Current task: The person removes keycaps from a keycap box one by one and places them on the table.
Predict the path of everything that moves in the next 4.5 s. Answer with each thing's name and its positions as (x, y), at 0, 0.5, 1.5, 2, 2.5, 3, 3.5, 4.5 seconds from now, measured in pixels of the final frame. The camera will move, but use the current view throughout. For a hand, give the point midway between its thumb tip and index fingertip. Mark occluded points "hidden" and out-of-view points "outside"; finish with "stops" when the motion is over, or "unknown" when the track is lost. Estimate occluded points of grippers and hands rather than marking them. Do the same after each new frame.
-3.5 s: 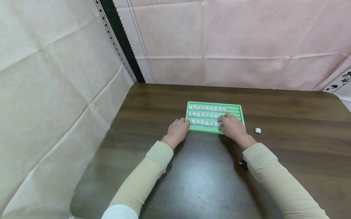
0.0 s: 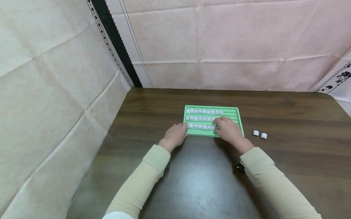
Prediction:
white keycap: (214, 127) (214, 127) (229, 123) (248, 129) (255, 138) (255, 139) stops
right hand: (213, 126) (211, 127) (227, 123) (246, 130) (253, 138) (252, 140) (238, 131) (207, 129)

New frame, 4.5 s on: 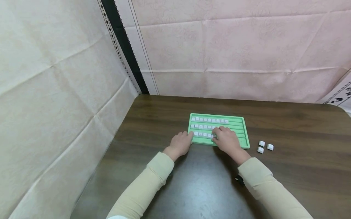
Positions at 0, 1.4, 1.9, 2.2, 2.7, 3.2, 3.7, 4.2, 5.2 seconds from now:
white keycap: (214, 136) (243, 133) (254, 142) (255, 144) stops
right hand: (211, 136) (241, 134) (252, 142) (253, 143) (251, 140) (235, 134) (218, 134) (207, 135) (207, 136)

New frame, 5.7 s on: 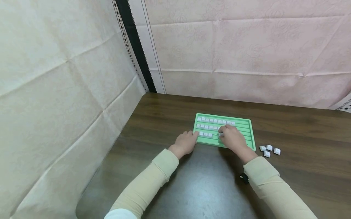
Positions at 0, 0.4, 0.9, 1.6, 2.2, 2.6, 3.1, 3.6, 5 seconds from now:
white keycap: (221, 134) (227, 134) (252, 131) (264, 140) stops
white keycap: (211, 135) (211, 135) (211, 135) (211, 135) (211, 135) (211, 135) (211, 135) (211, 135) (219, 131)
right hand: (218, 134) (225, 133) (248, 131) (261, 139) (259, 138) (247, 132) (230, 130) (211, 134) (218, 132)

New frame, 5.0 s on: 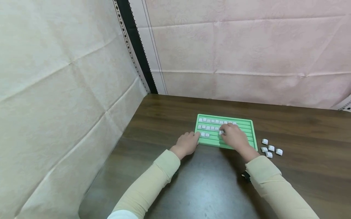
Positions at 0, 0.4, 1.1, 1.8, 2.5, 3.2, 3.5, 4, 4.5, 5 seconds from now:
white keycap: (221, 132) (237, 130) (269, 134) (272, 141) stops
right hand: (219, 132) (235, 130) (268, 134) (271, 141) (263, 133) (233, 128) (224, 127) (211, 131) (206, 134) (207, 134)

